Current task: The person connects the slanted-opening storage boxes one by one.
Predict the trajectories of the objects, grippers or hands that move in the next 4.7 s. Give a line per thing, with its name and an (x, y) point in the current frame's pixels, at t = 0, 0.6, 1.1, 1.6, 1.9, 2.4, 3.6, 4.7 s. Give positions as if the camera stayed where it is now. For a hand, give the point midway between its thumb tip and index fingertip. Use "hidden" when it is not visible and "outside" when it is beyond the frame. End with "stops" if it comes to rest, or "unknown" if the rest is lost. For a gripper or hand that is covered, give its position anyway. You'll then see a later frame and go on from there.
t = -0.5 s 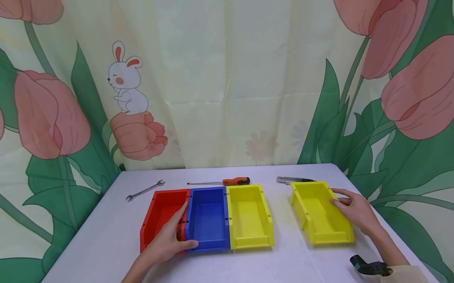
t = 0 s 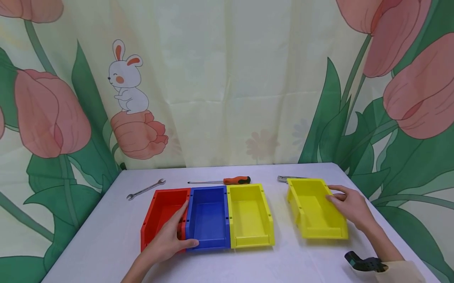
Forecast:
yellow storage box: (317, 208) (303, 203) (296, 201) (294, 202) stops
right hand: (332, 193) (317, 185) (310, 184) (308, 184) (307, 185) (306, 185) (278, 185) (273, 189)

